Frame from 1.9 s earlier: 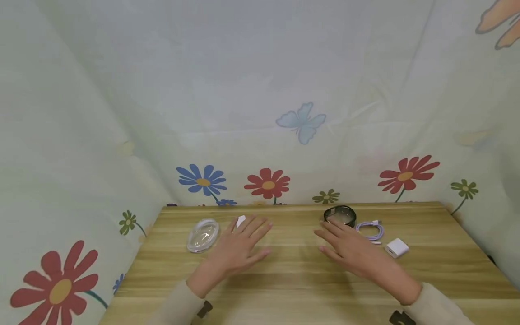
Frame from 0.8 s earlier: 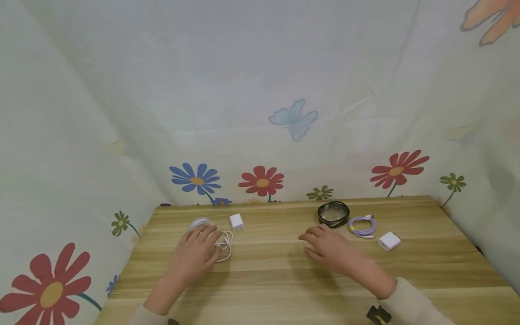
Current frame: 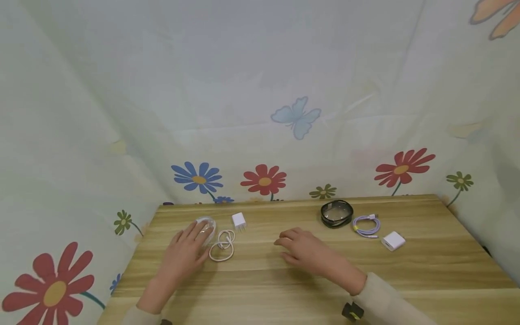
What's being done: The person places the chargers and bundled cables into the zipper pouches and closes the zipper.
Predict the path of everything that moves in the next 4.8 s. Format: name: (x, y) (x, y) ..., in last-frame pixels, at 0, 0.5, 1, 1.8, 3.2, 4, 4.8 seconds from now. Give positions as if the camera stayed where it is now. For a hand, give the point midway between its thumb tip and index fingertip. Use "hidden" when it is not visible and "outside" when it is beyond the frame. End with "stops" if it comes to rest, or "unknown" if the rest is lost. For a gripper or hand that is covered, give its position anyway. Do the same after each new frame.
left hand: (209, 235) (205, 234) (203, 231) (204, 228) (206, 224) stops
right hand: (273, 246) (262, 248) (250, 251) (230, 247) (222, 244) (215, 247) (219, 247)

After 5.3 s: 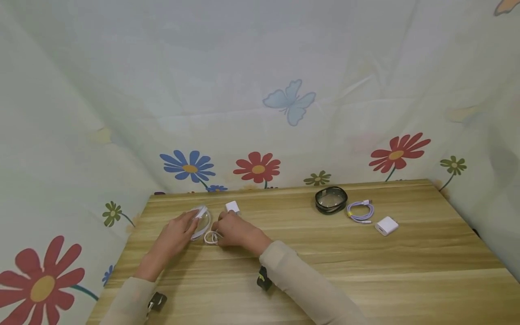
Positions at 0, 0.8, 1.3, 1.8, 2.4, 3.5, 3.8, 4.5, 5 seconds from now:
coiled white cable: (212, 237) (206, 230) (203, 226) (200, 224) stops
right hand: (213, 236) (206, 229) (202, 225) (199, 221) (196, 221) (200, 217) (198, 223) (199, 225) (224, 221)

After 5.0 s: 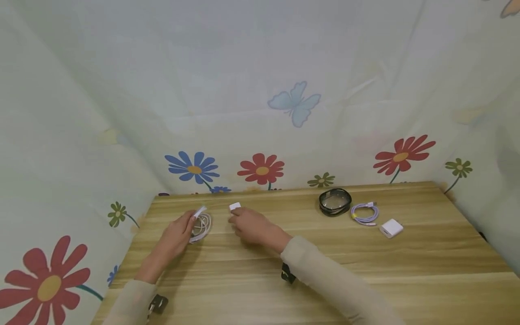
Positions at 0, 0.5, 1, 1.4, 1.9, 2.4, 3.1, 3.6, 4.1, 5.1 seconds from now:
small white cube charger: (235, 208) (236, 211) (234, 211) (233, 214) (235, 216) (233, 215) (215, 223) (209, 224) (203, 226) (200, 226)
right hand: (228, 222) (231, 213) (230, 214) (228, 213) (229, 213) (228, 213) (212, 222) (204, 223) (196, 221) (203, 220)

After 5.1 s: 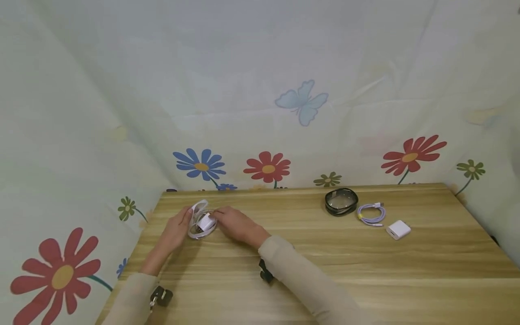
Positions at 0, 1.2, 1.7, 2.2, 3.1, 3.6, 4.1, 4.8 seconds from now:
clear zipper pouch with white trim: (201, 222) (218, 232) (220, 232) (220, 232) (220, 233) (223, 234) (226, 229) (229, 225)
coiled white cable: (200, 227) (221, 234) (222, 235) (222, 236) (223, 235) (226, 236) (228, 231) (231, 228)
small white cube charger: (206, 222) (214, 233) (215, 233) (215, 233) (216, 234) (220, 234) (225, 228) (228, 224)
left hand: (191, 207) (213, 234) (212, 235) (212, 235) (212, 239) (218, 235) (221, 231) (223, 227)
right hand: (209, 217) (227, 214) (226, 221) (224, 222) (226, 221) (233, 222) (233, 216) (239, 219)

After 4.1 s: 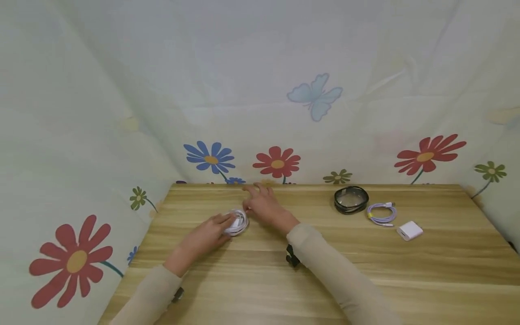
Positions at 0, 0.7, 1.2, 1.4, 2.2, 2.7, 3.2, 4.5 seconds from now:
clear zipper pouch with white trim: (234, 223) (237, 219) (236, 226) (239, 227) (252, 226) (255, 225) (254, 219) (254, 219)
small white cube charger: (233, 222) (236, 218) (239, 224) (241, 224) (254, 222) (257, 221) (257, 216) (256, 216)
left hand: (229, 225) (231, 221) (228, 226) (230, 226) (245, 228) (249, 228) (249, 220) (250, 219)
right hand: (241, 210) (247, 213) (247, 212) (249, 212) (255, 209) (256, 208) (264, 212) (267, 217)

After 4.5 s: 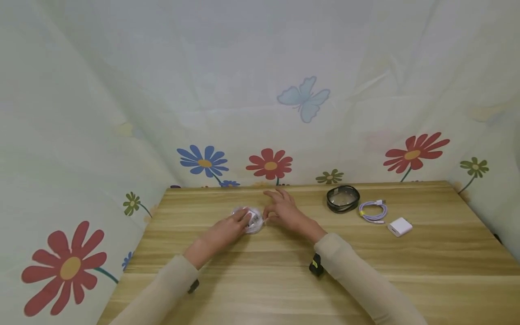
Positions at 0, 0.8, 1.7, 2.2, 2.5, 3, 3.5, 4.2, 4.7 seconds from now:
clear zipper pouch with white trim: (249, 220) (250, 222) (251, 220) (249, 218) (249, 217) (246, 218) (242, 224) (235, 227) (235, 227)
small white cube charger: (250, 218) (247, 220) (247, 218) (246, 215) (246, 215) (244, 216) (239, 222) (234, 223) (234, 223)
left hand: (244, 220) (245, 225) (245, 223) (244, 220) (244, 221) (240, 223) (235, 227) (273, 222) (303, 218)
right hand: (261, 218) (260, 214) (261, 217) (258, 218) (255, 217) (255, 217) (281, 209) (347, 214) (368, 215)

